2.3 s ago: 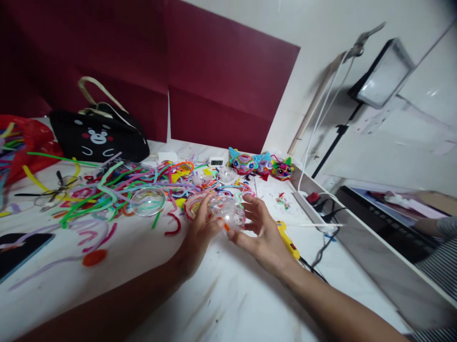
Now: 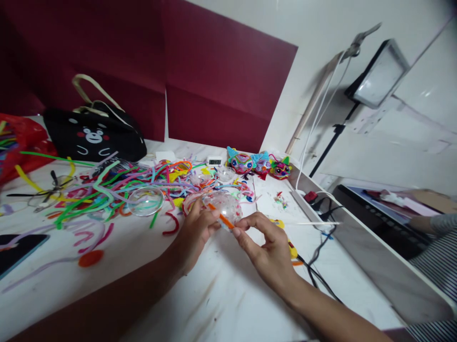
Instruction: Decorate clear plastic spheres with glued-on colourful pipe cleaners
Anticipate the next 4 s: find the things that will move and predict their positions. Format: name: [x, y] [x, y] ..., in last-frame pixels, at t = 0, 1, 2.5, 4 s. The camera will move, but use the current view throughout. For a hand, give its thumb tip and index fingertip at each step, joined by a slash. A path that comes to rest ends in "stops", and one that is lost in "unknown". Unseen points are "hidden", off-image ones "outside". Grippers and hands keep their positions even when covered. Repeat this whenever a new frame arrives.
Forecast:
clear plastic sphere half with red specks: [223, 207] [223, 209] [231, 217] [235, 223]
long orange pipe cleaner: [227, 223] [226, 221] [227, 227] [231, 234]
left hand: [220, 208]/[220, 195] [220, 207]/[218, 201] [220, 210]/[230, 201] [222, 214]/[235, 207]
right hand: [236, 229]/[237, 232] [232, 226]/[245, 208] [232, 237]/[241, 198] [238, 244]/[244, 201]

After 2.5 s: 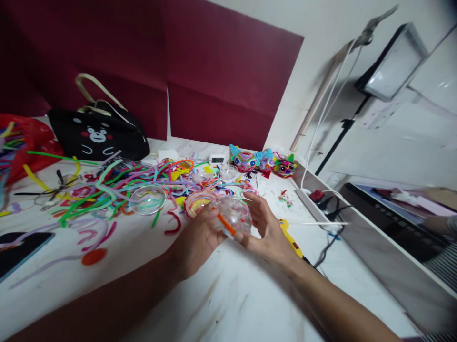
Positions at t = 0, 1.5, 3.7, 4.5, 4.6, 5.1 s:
left hand: [221, 209]/[232, 200] [223, 214]/[237, 206] [224, 212]/[240, 208] [228, 212]/[230, 222] stops
right hand: [234, 238]/[243, 197] [240, 245]/[246, 200] [242, 243]/[250, 198] [240, 239]/[252, 197] stops

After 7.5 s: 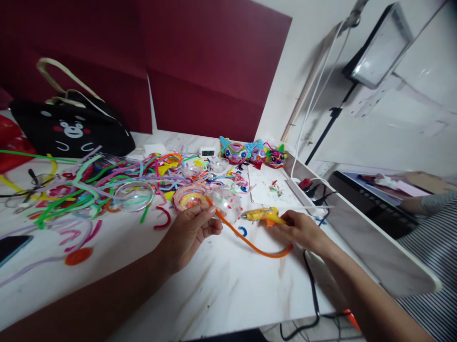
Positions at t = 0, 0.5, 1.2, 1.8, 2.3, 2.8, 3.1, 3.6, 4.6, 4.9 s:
long orange pipe cleaner: [248, 242] [247, 240] [244, 238] [244, 239] [241, 240] [239, 240] [238, 240] [235, 237] [220, 219] [220, 220]
yellow hot glue gun: [270, 218] [293, 193] [284, 231] [276, 234] [270, 234] [265, 241] [262, 243] [263, 246] [267, 248] [267, 249]
right hand: [277, 225]/[279, 226] [297, 218]/[306, 206] [280, 248]/[278, 242] [274, 253]/[271, 246] [271, 251]/[267, 240] [269, 254]/[264, 240] [265, 255]/[262, 242] [266, 252]/[261, 241] [270, 259]/[266, 244] [270, 261]/[267, 243]

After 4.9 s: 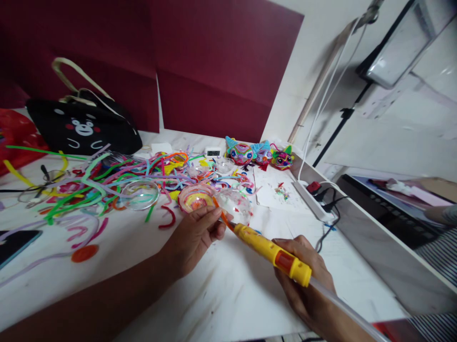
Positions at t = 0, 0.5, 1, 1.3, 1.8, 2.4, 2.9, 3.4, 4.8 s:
long orange pipe cleaner: [227, 222] [229, 224] [230, 226] [230, 224] [230, 225] [232, 226] [229, 224] [230, 225] [259, 252]
yellow hot glue gun: [276, 256] [278, 257] [280, 259] [278, 258] [278, 258] [282, 260] [276, 256] [280, 259] [270, 229]
right hand: [279, 268]/[276, 249] [280, 271]/[279, 253] [281, 267]/[277, 255] [279, 270]/[276, 256] [279, 269]/[278, 253] [286, 274]/[284, 255] [279, 271]/[276, 253] [283, 270]/[281, 254] [271, 240]/[273, 229]

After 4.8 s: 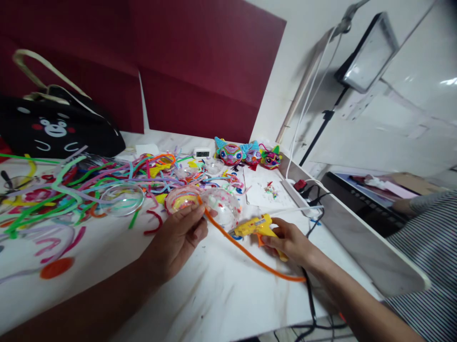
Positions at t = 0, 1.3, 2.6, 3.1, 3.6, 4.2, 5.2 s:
clear plastic sphere half with red specks: [221, 208] [217, 202] stops
long orange pipe cleaner: [246, 253] [245, 253] [224, 263] [223, 263] stops
yellow hot glue gun: [260, 228] [266, 222] [247, 227] stops
small curved blue pipe cleaner piece: [236, 237] [236, 237] hidden hidden [265, 211] hidden hidden
left hand: [212, 207]/[206, 210] [206, 204]/[203, 206] stops
right hand: [260, 239]/[262, 228] [269, 228]/[267, 226] [258, 225]/[250, 218] [246, 205]/[247, 209] [273, 207]/[267, 210] [248, 213]/[249, 211] [246, 212]/[247, 211]

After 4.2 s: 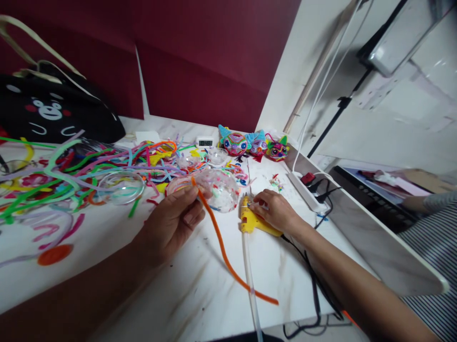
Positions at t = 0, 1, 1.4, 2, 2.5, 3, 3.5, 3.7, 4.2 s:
right hand: [252, 205]/[253, 203] [250, 204]/[251, 203] [251, 201]/[251, 205] [252, 203]/[251, 204] [262, 184]/[264, 189] [279, 168]/[280, 174] [287, 173]/[286, 173] stops

